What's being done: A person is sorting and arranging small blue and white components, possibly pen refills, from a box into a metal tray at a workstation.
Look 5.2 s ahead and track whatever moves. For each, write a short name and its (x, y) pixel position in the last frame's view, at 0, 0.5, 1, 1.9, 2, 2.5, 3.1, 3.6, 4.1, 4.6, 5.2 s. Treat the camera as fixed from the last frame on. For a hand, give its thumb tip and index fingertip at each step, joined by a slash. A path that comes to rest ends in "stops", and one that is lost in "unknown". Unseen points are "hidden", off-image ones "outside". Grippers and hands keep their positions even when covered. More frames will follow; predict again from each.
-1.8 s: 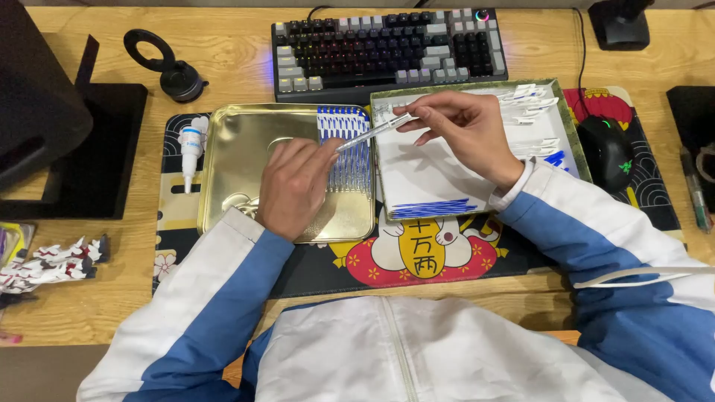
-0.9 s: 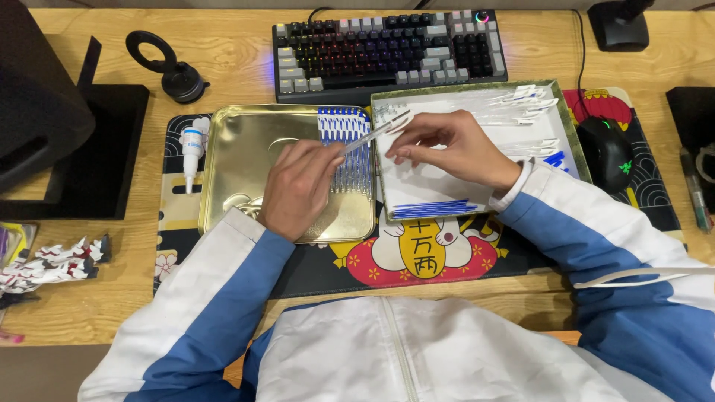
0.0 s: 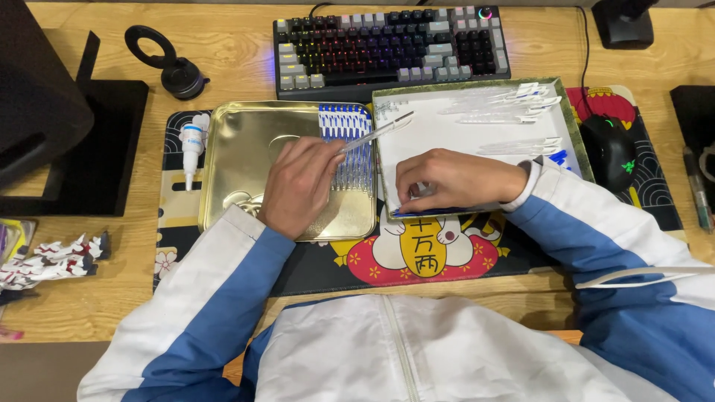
clear pen barrel with white clip: (374, 134) (372, 131) (379, 137) (383, 144) (382, 145) (382, 140) (386, 138) (384, 142) (383, 144) stops
thin blue pen refill: hidden (435, 200) (490, 100) (469, 105) (457, 113) hidden hidden hidden hidden hidden hidden
blue pen plunger: hidden hidden hidden hidden hidden hidden (539, 189) (529, 180) (448, 153) (425, 162) (422, 169)
left hand: (339, 157)/(346, 146) (336, 156)/(345, 145) (342, 161)/(352, 147) (343, 166)/(357, 151) (347, 167)/(359, 151) (344, 169)/(354, 153) (346, 166)/(353, 154) (350, 170)/(356, 153) stops
right hand: (398, 213)/(408, 208) (421, 172)/(406, 177) (447, 107)/(424, 108) (434, 116)/(419, 124) (429, 126)/(410, 127) (467, 188)/(453, 178) (546, 198)/(538, 193) (536, 173)/(529, 169) (459, 168)/(446, 155) (435, 150)/(427, 142) (425, 166)/(417, 162)

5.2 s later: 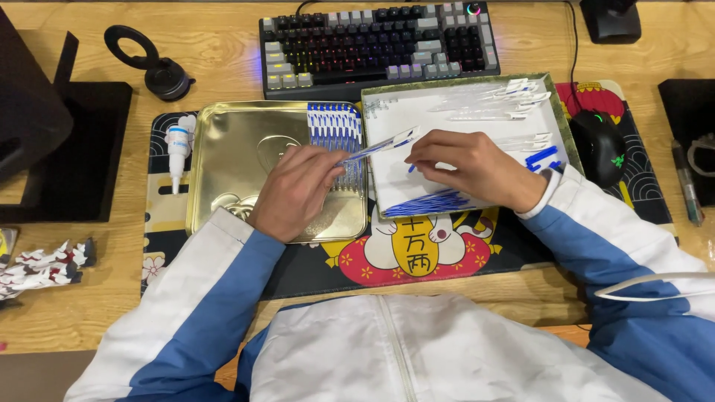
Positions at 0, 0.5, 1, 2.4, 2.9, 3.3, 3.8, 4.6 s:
clear pen barrel with white clip: (375, 147) (373, 149) (377, 146) (384, 150) (387, 157) (387, 156) (386, 155) (393, 175)
blue pen plunger: (412, 168) (412, 163) (405, 173) (457, 124) (459, 124) (459, 125) (454, 129) (430, 171)
left hand: (340, 170)/(350, 156) (338, 170)/(350, 154) (339, 171)/(351, 156) (341, 173)/(353, 158) (341, 178)/(356, 158) (341, 178)/(355, 159) (339, 177)/(355, 158) (348, 187)/(364, 170)
right hand: (416, 164)/(408, 161) (416, 161)/(409, 156) (410, 176)/(397, 161) (448, 130)/(437, 128) (446, 132)/(437, 135) (449, 132)/(441, 137) (441, 136)/(432, 140) (449, 166)/(398, 169)

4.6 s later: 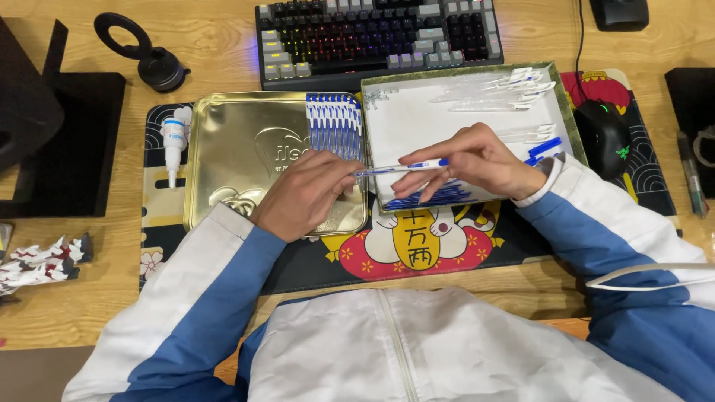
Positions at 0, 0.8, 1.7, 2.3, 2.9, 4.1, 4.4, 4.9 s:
clear pen barrel with white clip: (393, 169) (391, 158) (293, 141) (301, 144) stops
blue pen plunger: (431, 164) (435, 141) hidden hidden hidden hidden hidden hidden
black computer mouse: (603, 137) (603, 137) (596, 126) (605, 131) (606, 132) (599, 114) stops
left hand: (348, 181)/(364, 163) (347, 179)/(359, 161) (291, 170)/(288, 139) (297, 168)/(297, 138) (300, 168)/(297, 137) (308, 168)/(309, 138) stops
right hand: (451, 160)/(399, 163) (423, 156)/(400, 137) (581, 134)/(598, 98) (594, 141)/(616, 109) (594, 142)/(603, 107) (589, 116)/(599, 88) stops

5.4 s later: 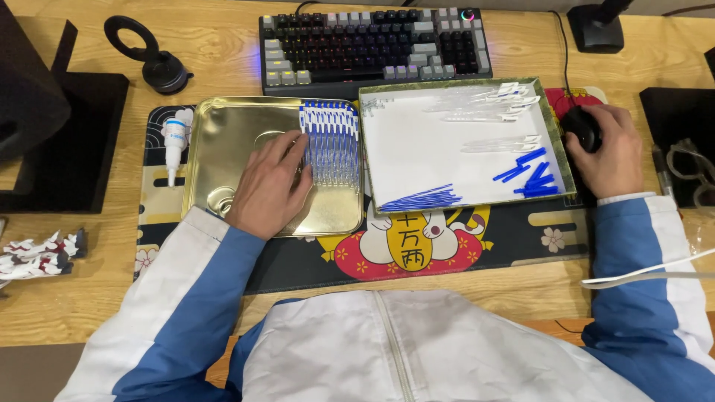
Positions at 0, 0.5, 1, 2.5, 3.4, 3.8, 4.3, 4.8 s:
black computer mouse: (582, 128) (590, 137) (593, 148) stops
clear pen barrel with white clip: hidden hidden (494, 143) (409, 158) (359, 148) stops
left hand: (308, 168)/(307, 137) (307, 167)/(307, 135) (310, 160)/(309, 134) (311, 160)/(312, 136) (326, 168)/(337, 149) stops
right hand: (573, 136)/(583, 109) (585, 128)/(583, 109) (505, 154)/(500, 137) (411, 162)/(406, 157) (415, 106)/(371, 117) (380, 157)/(379, 147) (387, 147)/(388, 146) (390, 139)/(392, 134)

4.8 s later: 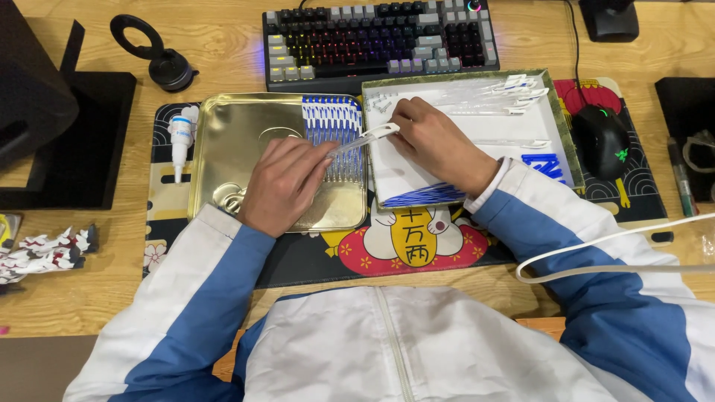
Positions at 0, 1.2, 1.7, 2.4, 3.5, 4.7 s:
clear pen barrel with white clip: (362, 140) (355, 135) (353, 140) (357, 138) (341, 128) (352, 135)
thin blue pen refill: hidden hidden hidden hidden (431, 137) (437, 76)
left hand: (329, 162)/(336, 146) (323, 157)/(328, 144) (324, 161)/(334, 147) (324, 162)/(335, 147) (320, 158)/(320, 141) (326, 162)/(327, 148)
right hand: (392, 133)/(395, 129) (393, 108)/(385, 106) (385, 130)/(376, 116) (397, 196)/(397, 191) (402, 111)/(388, 114) (405, 95)/(391, 104)

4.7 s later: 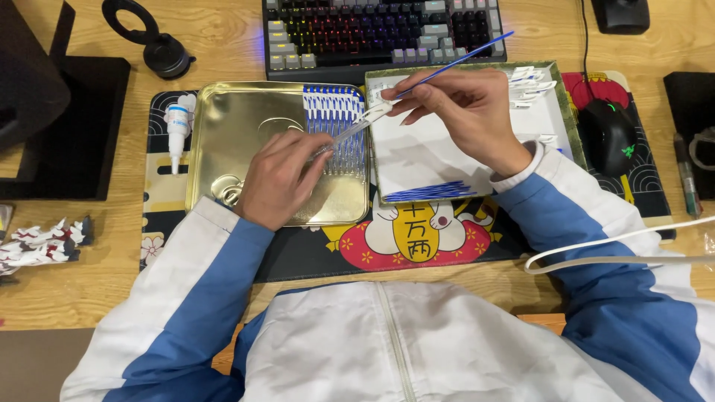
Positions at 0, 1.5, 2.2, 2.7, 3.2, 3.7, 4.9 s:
clear pen barrel with white clip: (355, 127) (355, 134) (359, 134) (357, 132) (357, 130) (353, 133) (366, 147)
blue pen plunger: hidden (523, 166) (526, 154) (429, 111) (415, 101) (418, 103) hidden
left hand: (328, 155)/(329, 141) (331, 156)/(332, 142) (332, 156)/(333, 143) (330, 157)/(331, 144) (330, 155)/(331, 141) (328, 155)/(331, 140) (331, 160)/(347, 146)
right hand: (413, 86)/(398, 96) (511, 180)/(501, 171) (521, 166)/(515, 154) (429, 115)/(417, 113) (418, 105)/(399, 100) (418, 102)/(398, 108) (412, 142)/(377, 131)

